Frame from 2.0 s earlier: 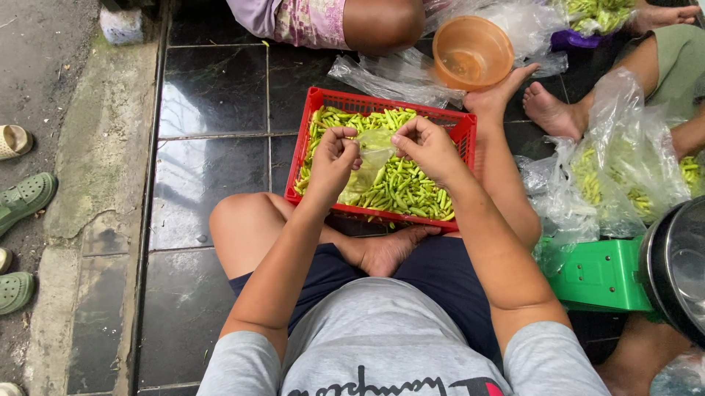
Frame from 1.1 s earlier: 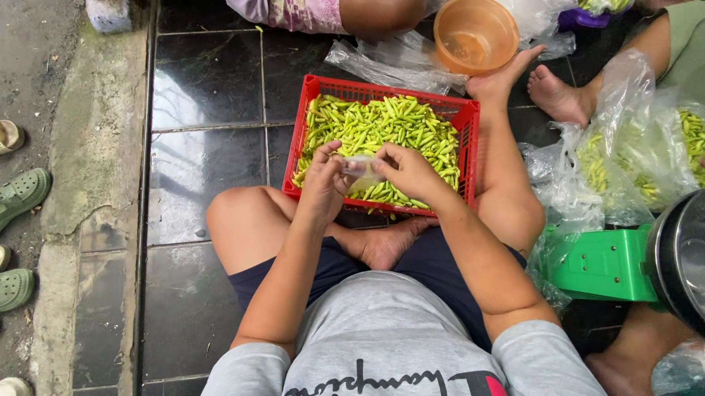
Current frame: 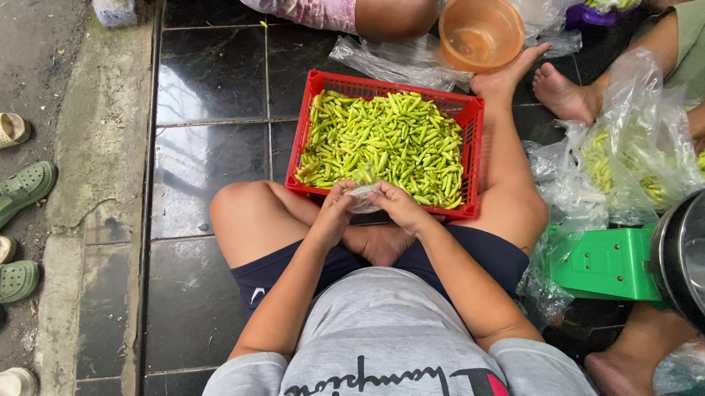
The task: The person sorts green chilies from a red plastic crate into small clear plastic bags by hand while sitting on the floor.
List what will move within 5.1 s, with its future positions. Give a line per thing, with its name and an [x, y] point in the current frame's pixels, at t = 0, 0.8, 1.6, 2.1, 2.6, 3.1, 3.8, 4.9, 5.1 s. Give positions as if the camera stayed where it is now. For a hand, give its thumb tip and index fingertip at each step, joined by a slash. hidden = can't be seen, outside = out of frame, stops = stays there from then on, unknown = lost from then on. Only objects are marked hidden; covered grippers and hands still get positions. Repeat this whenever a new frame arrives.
small clear plastic bag: [362, 197] [382, 195] [385, 187] [383, 175] [385, 170] [381, 172] [364, 169] [388, 170] [390, 172]
left hand: [357, 198]/[355, 184] [374, 186]/[370, 182] [375, 174]/[370, 170] [370, 160]/[368, 161] [371, 153]/[369, 155] [367, 154]/[365, 155] [349, 154]/[351, 155] [373, 156]/[372, 156] [376, 154]/[374, 154]
right hand: [366, 194]/[367, 194] [387, 192]/[393, 171] [394, 192]/[391, 152] [402, 185]/[400, 167] [407, 149]/[408, 137] [387, 156]/[388, 145] [387, 148]/[379, 130] [403, 177]/[404, 152] [413, 169]/[411, 151]

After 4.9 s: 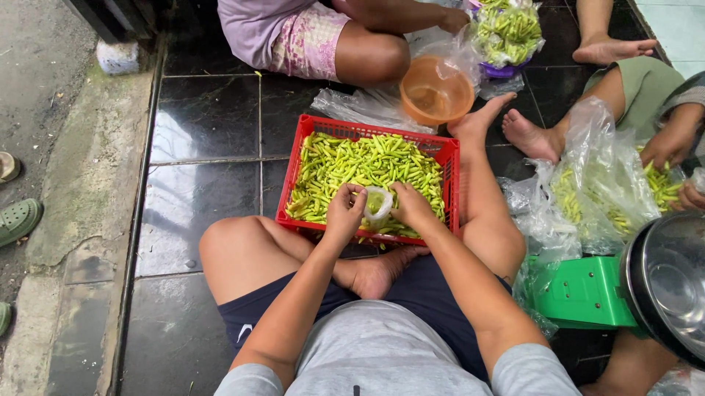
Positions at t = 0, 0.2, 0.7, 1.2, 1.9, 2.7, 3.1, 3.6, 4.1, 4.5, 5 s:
small clear plastic bag: [377, 205] [379, 206] [385, 202] [379, 208] [379, 202] [376, 203] [373, 201] [372, 209] [393, 233] [397, 227] [405, 251]
left hand: [362, 192]/[362, 192] [365, 190]/[364, 190] [373, 186]/[371, 185] [369, 184]/[369, 185] [366, 185]/[367, 184] [365, 186]/[363, 182] [368, 184]/[361, 173] [379, 246]/[368, 185] [395, 272]/[392, 261] [402, 268]/[395, 252] [364, 224]/[395, 240]
right hand: [391, 212]/[391, 188] [400, 204]/[397, 187] [404, 187]/[394, 172] [398, 196]/[370, 183] [388, 189]/[380, 160] [386, 190]/[381, 180] [391, 186]/[390, 174] [408, 184]/[416, 172] [392, 215]/[387, 215] [427, 223]/[432, 187] [363, 232]/[363, 243]

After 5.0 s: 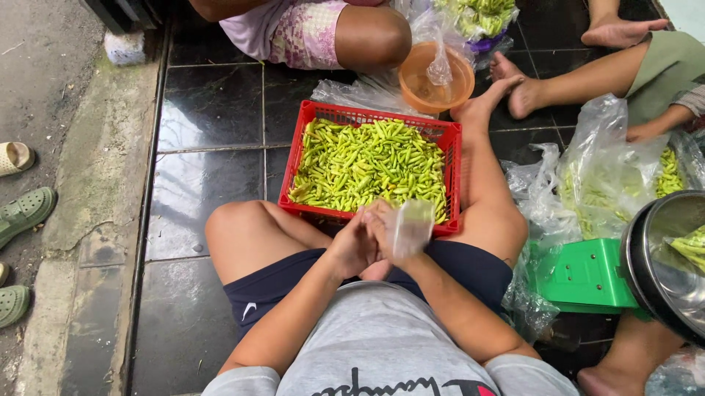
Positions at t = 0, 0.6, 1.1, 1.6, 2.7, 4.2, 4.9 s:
small clear plastic bag: [405, 231] [393, 278] [387, 257] [381, 240] [389, 279] [446, 80] [446, 80]
left hand: [365, 205]/[396, 221] [387, 278]/[412, 236] [379, 239]/[362, 204] [382, 247]/[372, 204] [385, 260]/[387, 235] [347, 242]/[350, 222] [351, 246]/[354, 229]
right hand: [364, 212]/[364, 223] [389, 242]/[390, 237] [389, 237]/[381, 234] [391, 252]/[392, 226] [387, 268]/[388, 256] [504, 202]/[511, 198] [514, 241]/[513, 241]

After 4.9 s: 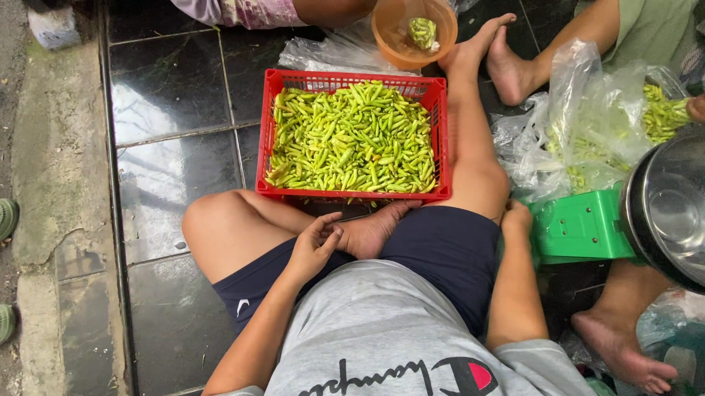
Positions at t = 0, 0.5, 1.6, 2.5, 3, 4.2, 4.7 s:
small clear plastic bag: hidden [422, 173] [362, 178] [354, 228] [358, 184] [359, 207] [360, 210]
left hand: [338, 232]/[340, 213] [380, 233]/[375, 197] [349, 212]/[346, 214] [329, 240]/[336, 211] [341, 219]/[339, 219] [343, 221]/[337, 212] [350, 220]/[345, 202]
right hand: [505, 199]/[504, 199] [420, 186]/[426, 182] [355, 219]/[365, 189] [375, 205]/[366, 207] [358, 235]/[365, 214] [355, 228]/[359, 214] [365, 218]/[371, 216]

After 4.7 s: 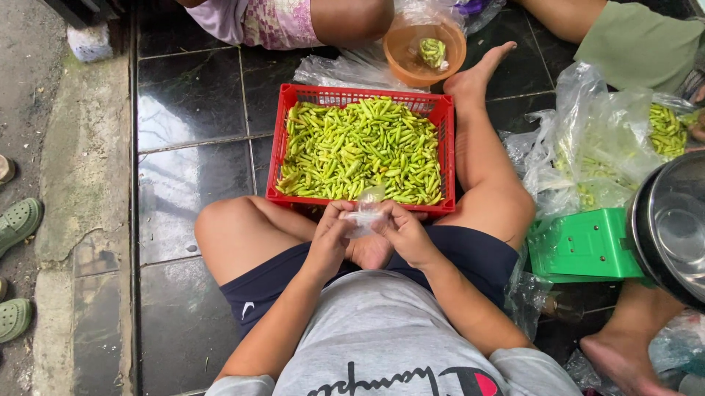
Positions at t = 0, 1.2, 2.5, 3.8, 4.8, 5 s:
small clear plastic bag: [366, 215] [369, 219] [336, 158] [328, 164] [338, 159] [337, 160]
left hand: [356, 224]/[351, 207] [373, 248]/[366, 192] [356, 166]/[327, 134] [355, 171]/[320, 133] [342, 161]/[334, 153] [331, 161]/[327, 147]
right hand: [371, 222]/[376, 221] [369, 228]/[368, 217] [362, 144]/[364, 128] [335, 161]/[325, 148] [339, 157]/[341, 142] [347, 158]/[342, 139]

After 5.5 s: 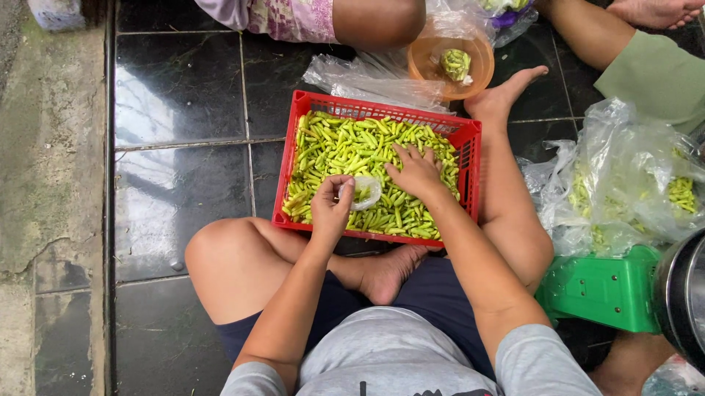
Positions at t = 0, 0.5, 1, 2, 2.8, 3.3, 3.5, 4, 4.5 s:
small clear plastic bag: [362, 192] [360, 191] [355, 195] [349, 194] [350, 186] [353, 193] [350, 187] [349, 188] [359, 180]
left hand: [350, 181]/[349, 178] [356, 187]/[345, 183] [344, 183]/[344, 184] [340, 186]/[343, 170] [351, 189]/[347, 176] [354, 187]/[350, 178] [350, 187]/[347, 176] [337, 176]/[335, 174] [351, 161]/[349, 159]
right hand: [384, 162]/[395, 147] [395, 179]/[395, 165] [362, 178]/[357, 175] [356, 189]/[344, 177] [352, 184]/[355, 171] [354, 191]/[358, 184] [359, 183]/[363, 178] [387, 160]/[390, 152] [383, 180]/[386, 168]

